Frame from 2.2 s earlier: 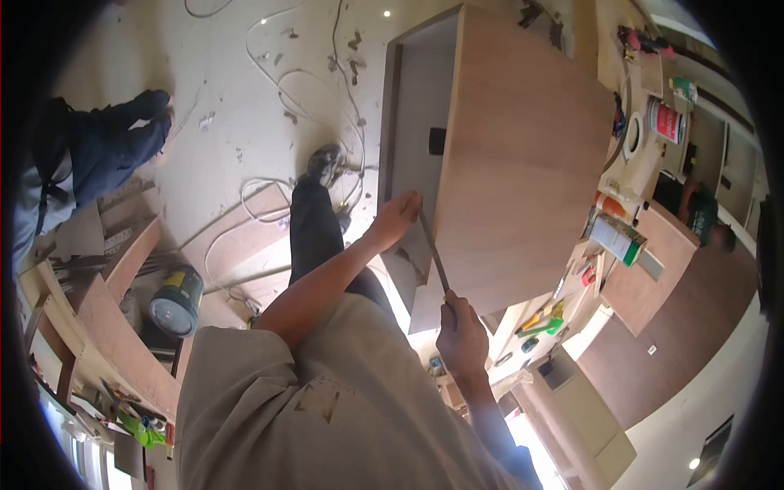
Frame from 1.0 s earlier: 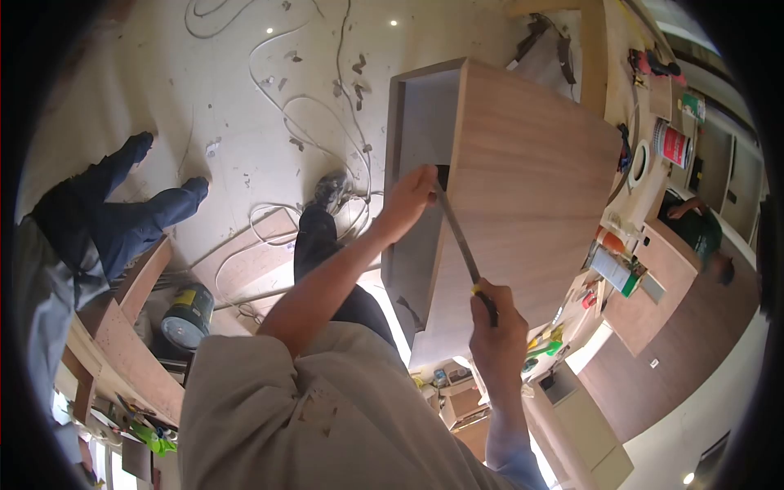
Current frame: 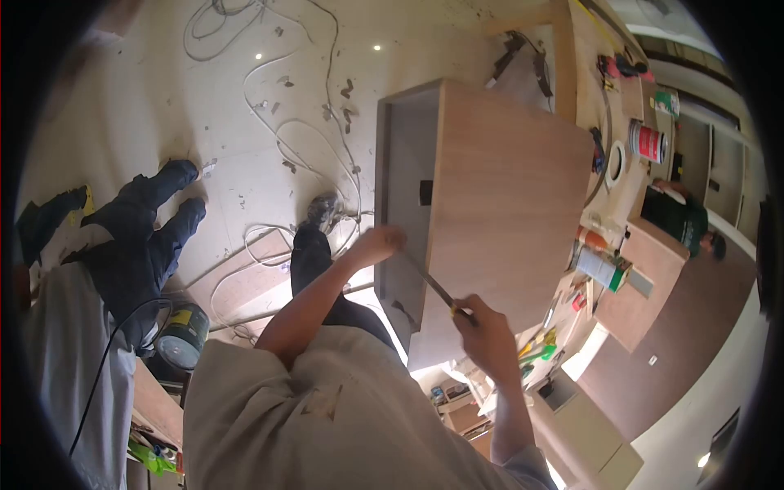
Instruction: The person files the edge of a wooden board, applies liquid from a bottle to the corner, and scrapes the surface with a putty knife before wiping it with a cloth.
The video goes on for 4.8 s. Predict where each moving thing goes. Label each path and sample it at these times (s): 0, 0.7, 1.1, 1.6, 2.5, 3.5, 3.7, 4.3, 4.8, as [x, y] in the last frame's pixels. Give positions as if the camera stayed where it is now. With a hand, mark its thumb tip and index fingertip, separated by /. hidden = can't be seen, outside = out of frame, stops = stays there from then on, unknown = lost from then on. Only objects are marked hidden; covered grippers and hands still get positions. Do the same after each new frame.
metal file with black and yellow handle: [435, 285] [502, 387] [507, 411] [478, 387] [435, 372] [500, 310] [507, 304] stops
left hand: [395, 234]/[399, 219] [443, 332]/[459, 309] [429, 401]/[429, 392] [335, 371]/[333, 360] [256, 327]/[258, 322] [515, 326]/[523, 315] [527, 313]/[533, 300] stops
right hand: [459, 314]/[461, 305] [494, 407]/[498, 398] [491, 426]/[492, 420] [466, 411]/[461, 407] [422, 397]/[414, 392] [509, 342]/[512, 337] [519, 337]/[526, 331] [542, 324]/[544, 321] [542, 323]/[544, 320]

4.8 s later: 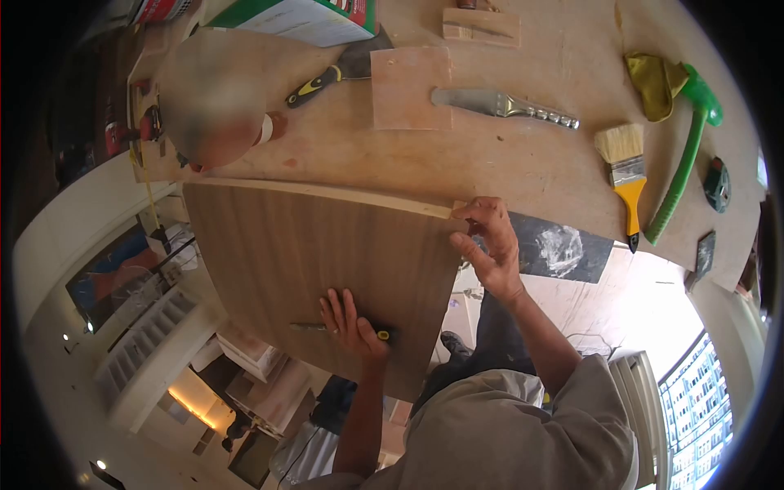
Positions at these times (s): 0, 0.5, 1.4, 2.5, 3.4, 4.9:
metal file with black and yellow handle: [347, 330] [347, 330] [347, 330] [347, 330] [333, 327] [344, 406]
left hand: [358, 319]/[347, 292] [359, 323]/[347, 295] [359, 326]/[343, 301] [352, 333]/[335, 312] [433, 406]/[432, 405] [327, 374]/[328, 365]
right hand: [453, 239]/[460, 215] [454, 239]/[462, 218] [461, 209]/[463, 207] [526, 301]/[533, 294] [377, 329]/[364, 318] [363, 429]/[351, 418]

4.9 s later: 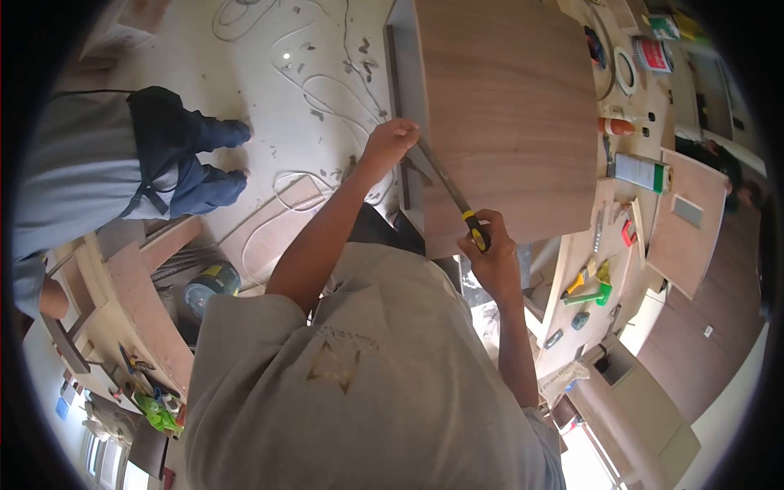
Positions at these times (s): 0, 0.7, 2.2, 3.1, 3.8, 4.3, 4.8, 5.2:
metal file with black and yellow handle: [453, 191] [452, 199] [444, 189] [451, 202] [436, 180] [437, 186] [435, 190] [437, 192]
left hand: [417, 133]/[415, 129] [427, 158]/[428, 168] [308, 205]/[305, 205] [426, 164]/[428, 169] [413, 153]/[414, 156] [418, 157]/[418, 160] [413, 159]/[415, 165] [414, 162]/[414, 168]
right hand: [462, 239]/[478, 215] [474, 241]/[472, 205] [473, 243]/[470, 208] [473, 247]/[469, 214] [457, 216]/[452, 187] [454, 222]/[452, 197] [450, 227]/[448, 196] [452, 232]/[451, 200]

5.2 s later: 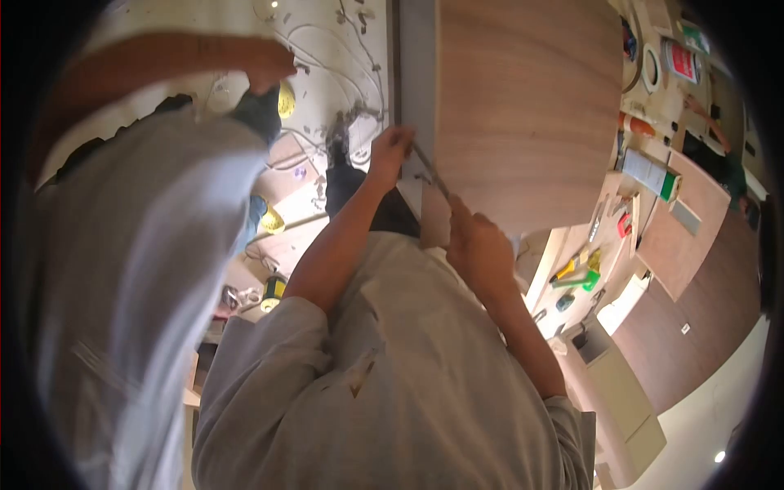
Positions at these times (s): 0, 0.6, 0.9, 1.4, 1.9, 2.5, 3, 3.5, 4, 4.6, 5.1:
metal file with black and yellow handle: [441, 185] [444, 172] [452, 151] [440, 173] [456, 217] [448, 202] [446, 206] [439, 175] [433, 199] [444, 203] [425, 197]
left hand: [413, 137]/[412, 143] [415, 118]/[412, 125] [421, 98]/[421, 104] [415, 123]/[412, 129] [427, 164]/[422, 168] [420, 149]/[414, 155] [424, 154]/[418, 161] [411, 123]/[409, 130] [411, 151]/[409, 157] [418, 148]/[415, 154] [405, 161]/[402, 166]
right hand: [455, 234]/[456, 197] [460, 212]/[458, 189] [467, 197]/[468, 170] [455, 214]/[457, 187] [475, 271]/[475, 238] [462, 245]/[464, 218] [459, 252]/[461, 226] [454, 216]/[457, 195] [448, 236]/[450, 219] [454, 240]/[455, 224] [440, 235]/[441, 220]

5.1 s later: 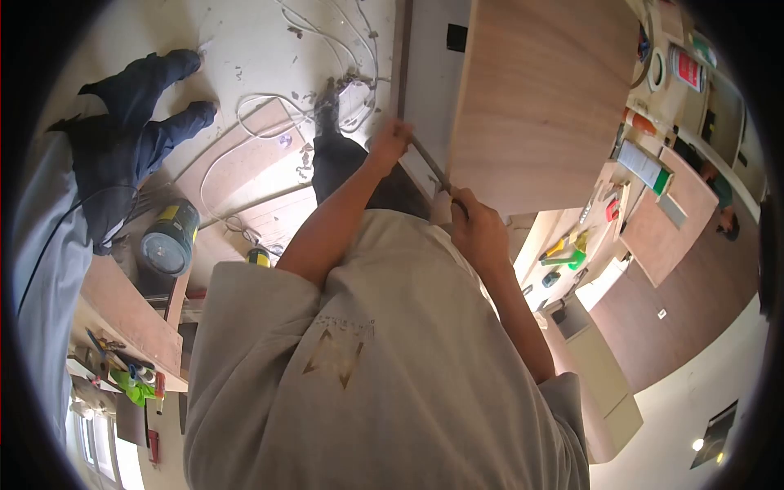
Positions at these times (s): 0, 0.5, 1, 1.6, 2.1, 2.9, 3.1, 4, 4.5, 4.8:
metal file with black and yellow handle: [437, 171] [447, 175] [456, 189] [458, 193] [461, 202] [453, 208] [464, 228] [439, 209] [428, 211] [429, 240]
left hand: [413, 132]/[408, 137] [419, 131]/[414, 138] [428, 137]/[422, 145] [425, 133]/[420, 141] [431, 143]/[423, 150] [425, 154]/[419, 161] [435, 166]/[427, 173] [418, 158]/[410, 162] [407, 171]/[401, 178] [383, 185]/[375, 192]
right hand: [458, 213]/[460, 198] [469, 216]/[468, 201] [473, 231]/[472, 211] [472, 234]/[473, 213] [474, 243]/[474, 226] [469, 250]/[470, 235] [479, 266]/[480, 248] [456, 249]/[459, 236] [446, 249]/[448, 238] [460, 279]/[458, 265]

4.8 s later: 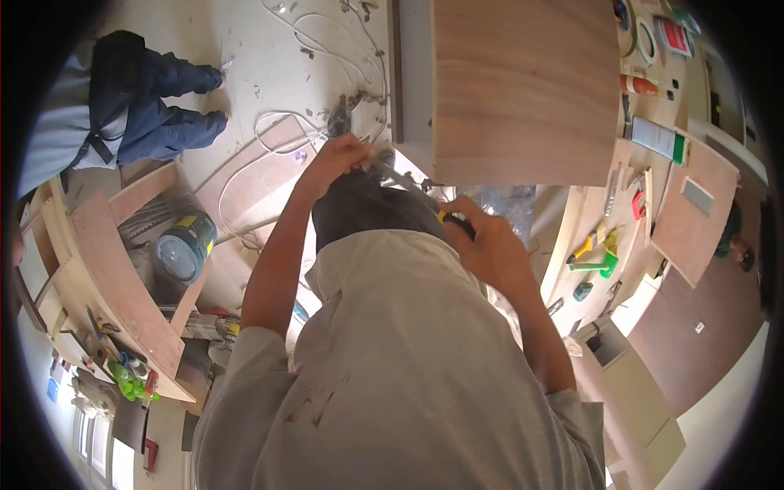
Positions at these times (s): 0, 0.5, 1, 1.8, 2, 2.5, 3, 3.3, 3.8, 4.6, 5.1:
metal file with black and yellow handle: [418, 195] [442, 234] [450, 238] [473, 228] [476, 231] [470, 248] [443, 260] [418, 251] [447, 199] [441, 191] [434, 195]
left hand: [369, 147]/[363, 158] [428, 157]/[422, 157] [436, 164]/[429, 160] [437, 165]/[426, 168] [438, 163]/[429, 170] [434, 163]/[430, 172] [380, 170]/[378, 164] [383, 172]/[386, 169] [427, 150]/[428, 143] [420, 155]/[421, 148] [420, 161]/[423, 153]
right hand: [452, 226]/[450, 211] [468, 268]/[467, 253] [472, 269]/[471, 255] [486, 257]/[486, 244] [489, 256]/[488, 245] [478, 272]/[480, 261] [451, 289]/[457, 280] [431, 289]/[437, 276] [456, 232]/[457, 215] [451, 219]/[448, 202] [447, 221]/[443, 207]

